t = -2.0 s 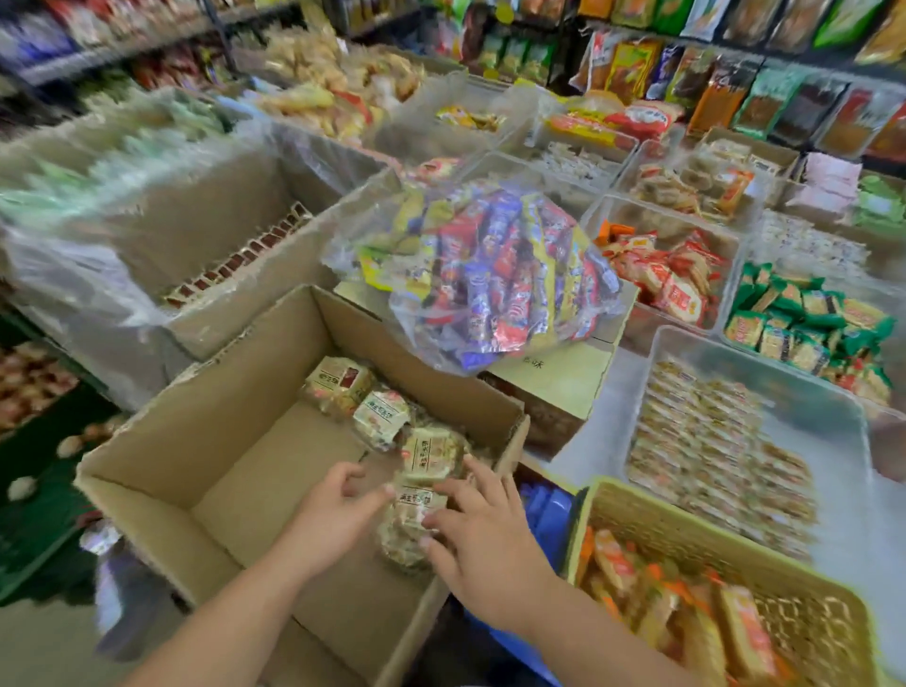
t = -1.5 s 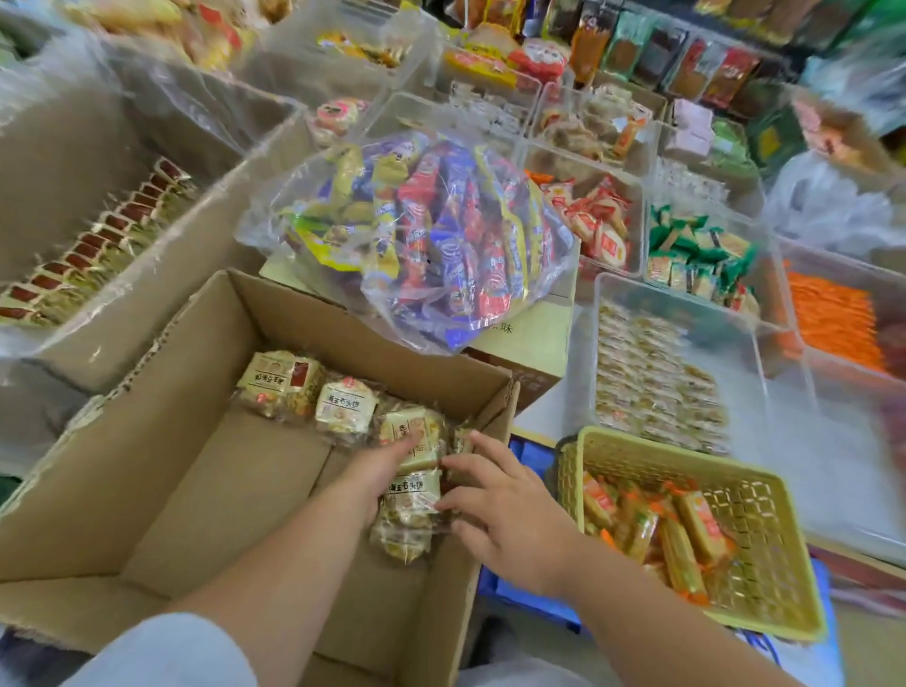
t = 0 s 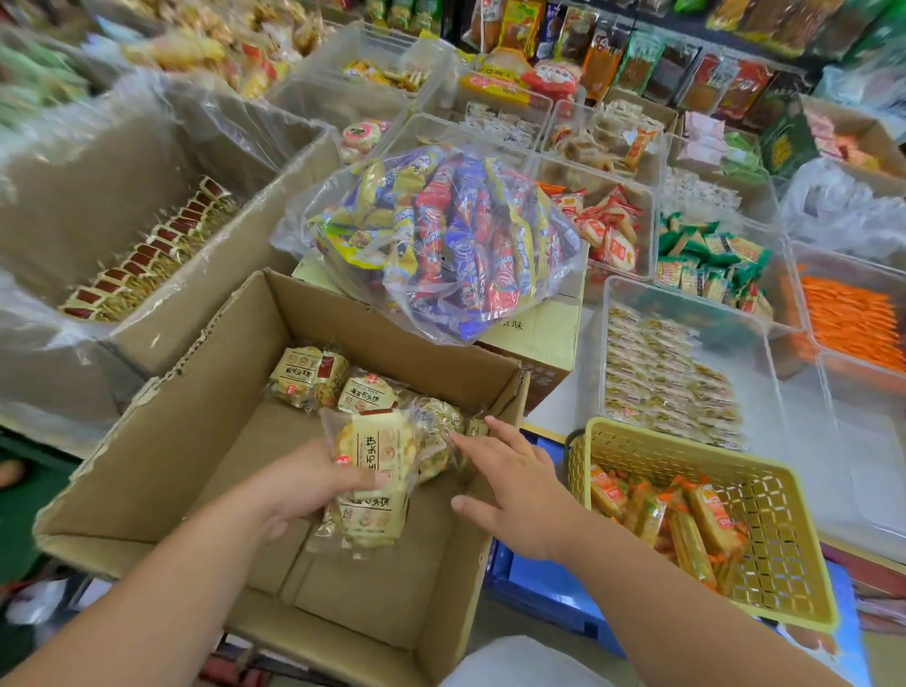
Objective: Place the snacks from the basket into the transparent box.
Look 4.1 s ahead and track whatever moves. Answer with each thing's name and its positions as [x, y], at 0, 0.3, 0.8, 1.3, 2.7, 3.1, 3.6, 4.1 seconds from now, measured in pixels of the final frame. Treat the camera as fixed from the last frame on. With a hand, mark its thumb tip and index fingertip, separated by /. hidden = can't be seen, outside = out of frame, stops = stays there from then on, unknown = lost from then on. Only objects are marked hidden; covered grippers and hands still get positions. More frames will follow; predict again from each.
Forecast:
bunch of pale yellow cracker packets: [371, 467] [407, 452] [745, 530] [873, 531] [708, 415] [678, 403] [674, 400] [681, 402]
pale yellow cracker packet: hidden hidden hidden hidden [806, 415] [729, 349] [694, 369] [694, 389]
left hand: [388, 485]/[387, 462] [416, 452]/[414, 415] [774, 511]/[721, 476] [841, 533]/[824, 474] [684, 391]/[688, 368] [656, 387]/[660, 362] [651, 385]/[651, 363] [659, 384]/[659, 363]
right hand: [451, 494]/[447, 427] [502, 454]/[483, 391] [750, 517]/[754, 475] outside [823, 423]/[832, 425] [772, 347]/[741, 343] [699, 354]/[704, 363] [703, 367]/[703, 376]

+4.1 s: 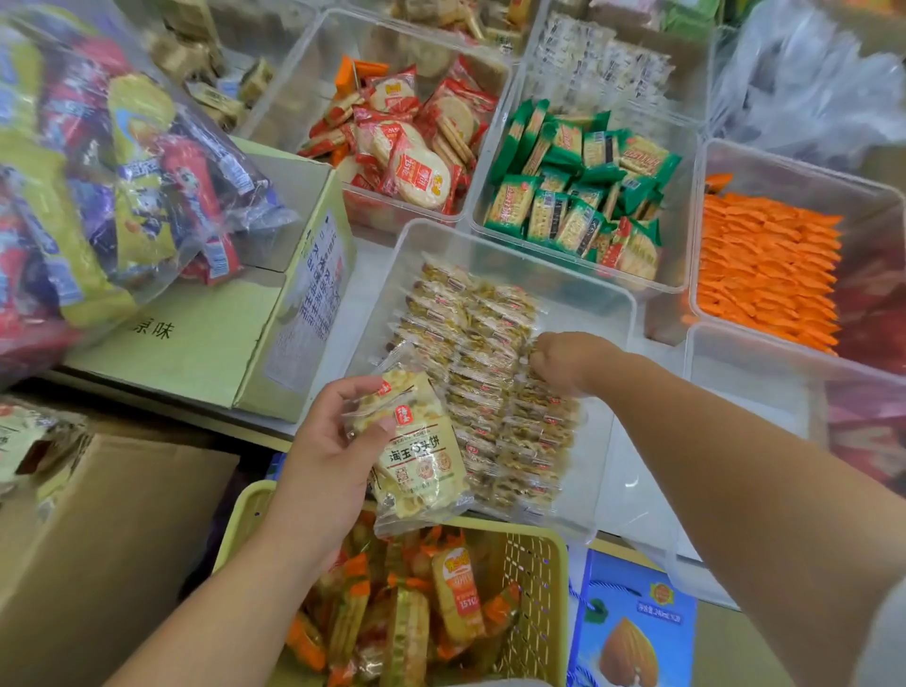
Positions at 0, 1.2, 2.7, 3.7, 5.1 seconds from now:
bunch of pale yellow cracker packets: [411, 446] [521, 450] [426, 411] [600, 308] [583, 316]
pale yellow cracker packet: [538, 371] [576, 383] [576, 383] [576, 383] hidden
left hand: [388, 415]/[382, 384] [542, 511]/[531, 430] [430, 416]/[413, 378] [423, 444]/[369, 368] [423, 443]/[358, 361]
right hand: [536, 348]/[547, 354] [534, 455]/[523, 422] [583, 339]/[582, 345] [608, 312]/[592, 297] [522, 340]/[577, 297]

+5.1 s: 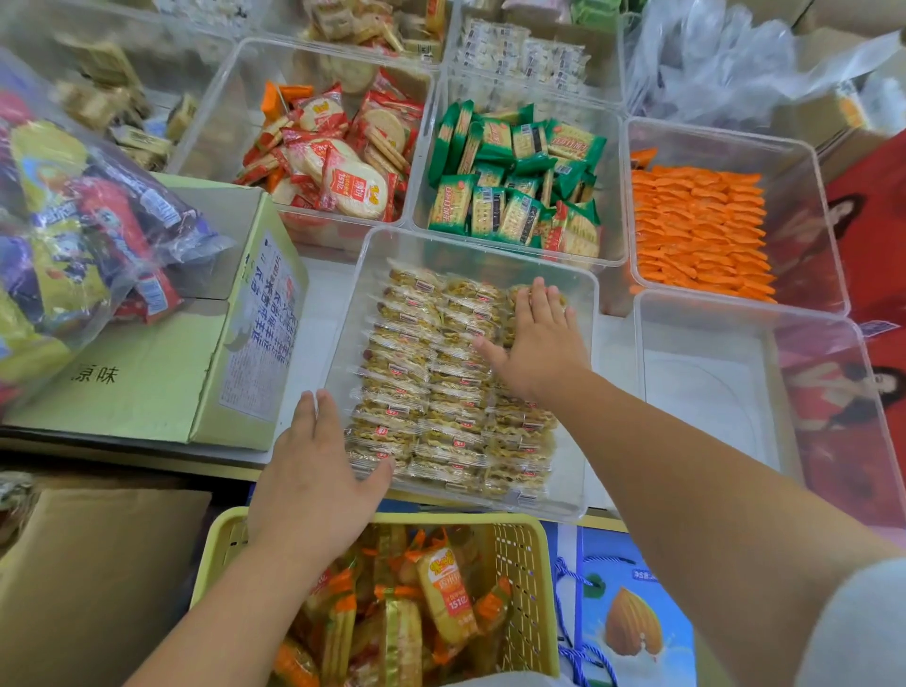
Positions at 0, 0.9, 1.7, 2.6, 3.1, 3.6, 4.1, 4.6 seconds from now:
bunch of clear-wrapped cracker packets: hidden hidden [30, 558] [30, 558] [75, 538] [77, 526] [58, 541] [85, 528]
left hand: [393, 448]/[317, 377] [393, 448]/[319, 378] [322, 539]/[285, 464] outside [64, 591]/[42, 533] [73, 530]/[61, 500] [56, 551]/[82, 482] [87, 546]/[59, 498]
right hand: [479, 333]/[526, 284] [479, 334]/[532, 293] [330, 536]/[362, 446] outside outside outside outside outside

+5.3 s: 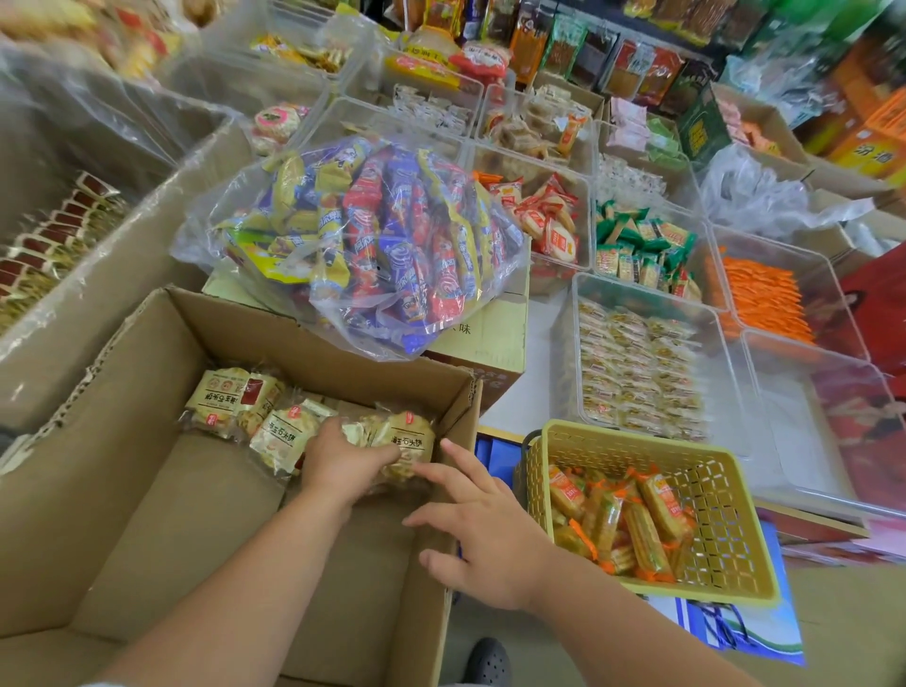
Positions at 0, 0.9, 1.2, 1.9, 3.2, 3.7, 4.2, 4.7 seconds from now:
bunch of clear-wrapped cracker packets: [391, 442] [618, 476] [654, 466] [613, 442] [652, 422] [650, 463] [685, 431] [616, 428]
pale yellow cracker packet: hidden hidden hidden hidden [722, 457] [706, 455] [713, 414] [609, 389]
left hand: [398, 448]/[350, 418] [653, 540]/[649, 453] [651, 479]/[681, 444] [609, 437]/[623, 411] [713, 443]/[669, 409] [716, 478]/[675, 445] [719, 425]/[685, 407] [609, 439]/[632, 403]
right hand: [421, 550]/[403, 523] [665, 442]/[603, 462] [700, 451]/[658, 440] [628, 419]/[609, 401] [752, 456]/[699, 431] [699, 443]/[718, 392] [707, 443]/[691, 380] [619, 406]/[597, 380]

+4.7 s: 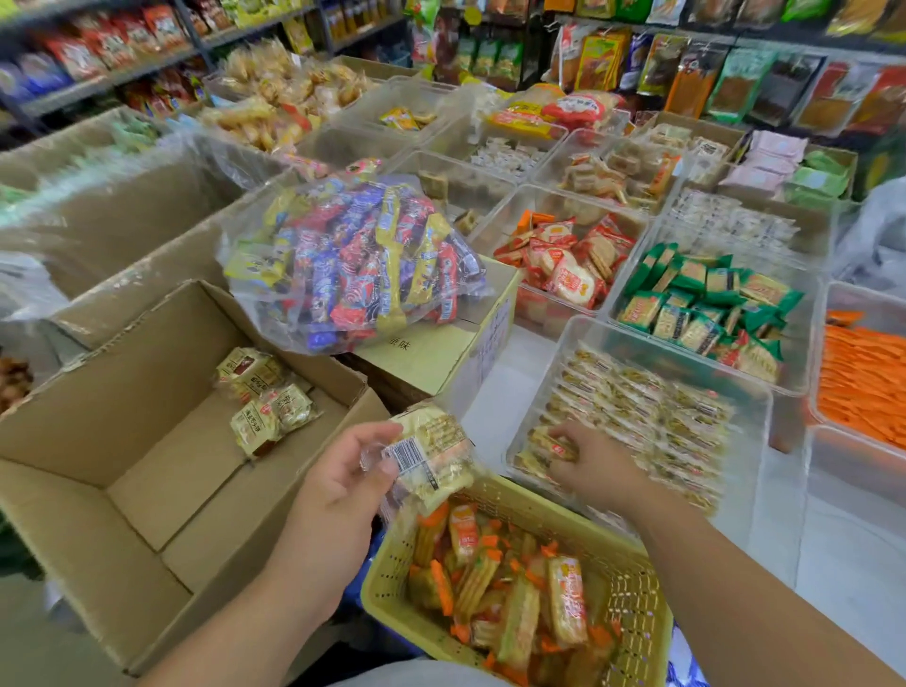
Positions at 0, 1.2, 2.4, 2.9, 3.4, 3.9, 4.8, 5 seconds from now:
bunch of clear-wrapped cracker packets: [428, 456] [557, 466] [541, 442] [571, 439] [571, 439] hidden hidden hidden
cracker packet with cream label: [272, 418] [272, 418] [272, 418] [272, 418] [268, 411] [299, 418] [257, 377] [264, 382]
left hand: [391, 458]/[406, 424] [522, 440]/[544, 437] [543, 466]/[518, 420] [370, 460]/[363, 430] [250, 425]/[232, 416] [291, 413]/[267, 416] [259, 367]/[239, 356] [265, 368]/[245, 363]
right hand: [551, 464]/[547, 431] [540, 495]/[547, 433] [539, 440]/[550, 416] [424, 443]/[444, 409] [272, 474]/[301, 448] stops

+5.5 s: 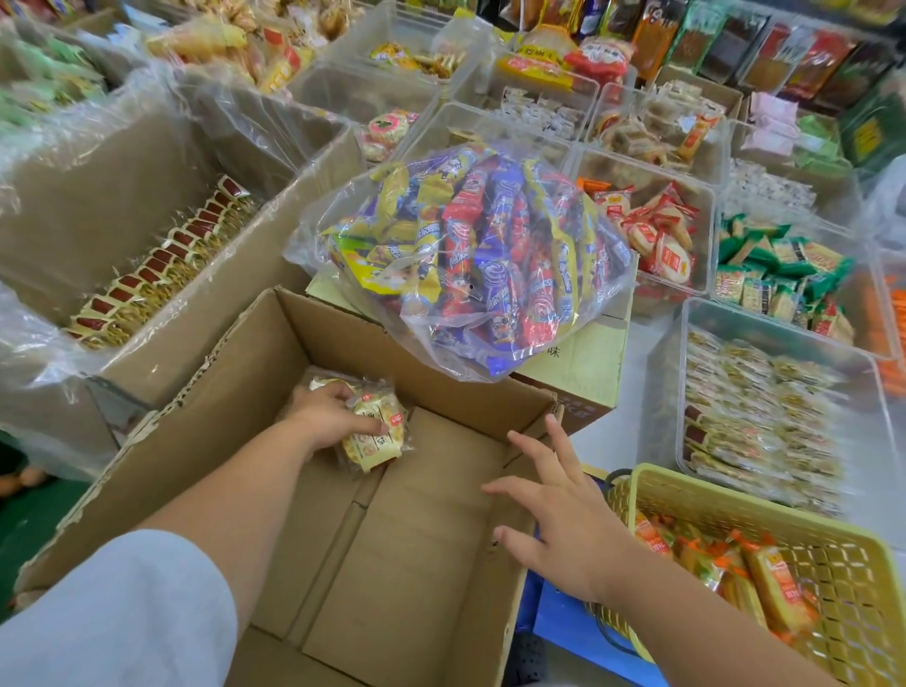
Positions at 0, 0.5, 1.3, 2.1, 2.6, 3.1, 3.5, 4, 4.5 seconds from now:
cracker packet with cream label: [374, 428] [380, 426] [408, 458] [437, 549] [435, 562] [448, 519] [456, 518] [509, 557] [797, 581]
cracker packet with barcode: [328, 388] [347, 394] [376, 404] [329, 454] stops
small clear-wrapped cracker packet: hidden hidden [412, 416] [428, 444] stops
pale yellow cracker packet: hidden hidden hidden [461, 499] [461, 499] [471, 489] [470, 493] [631, 497] [879, 511]
left hand: [392, 434]/[356, 405] [383, 433]/[364, 401] [421, 466]/[397, 417] [421, 518]/[418, 507] [445, 579]/[419, 519] [455, 532]/[445, 491] [463, 523]/[453, 495] [538, 598]/[486, 509] [871, 606]/[765, 512]
right hand: [494, 528]/[482, 485] [494, 528]/[481, 485] [498, 528]/[483, 484] [500, 536]/[487, 493] [499, 537]/[488, 495] [497, 533]/[484, 492] [499, 534]/[484, 488] [649, 543]/[609, 454] [793, 478]/[803, 449]

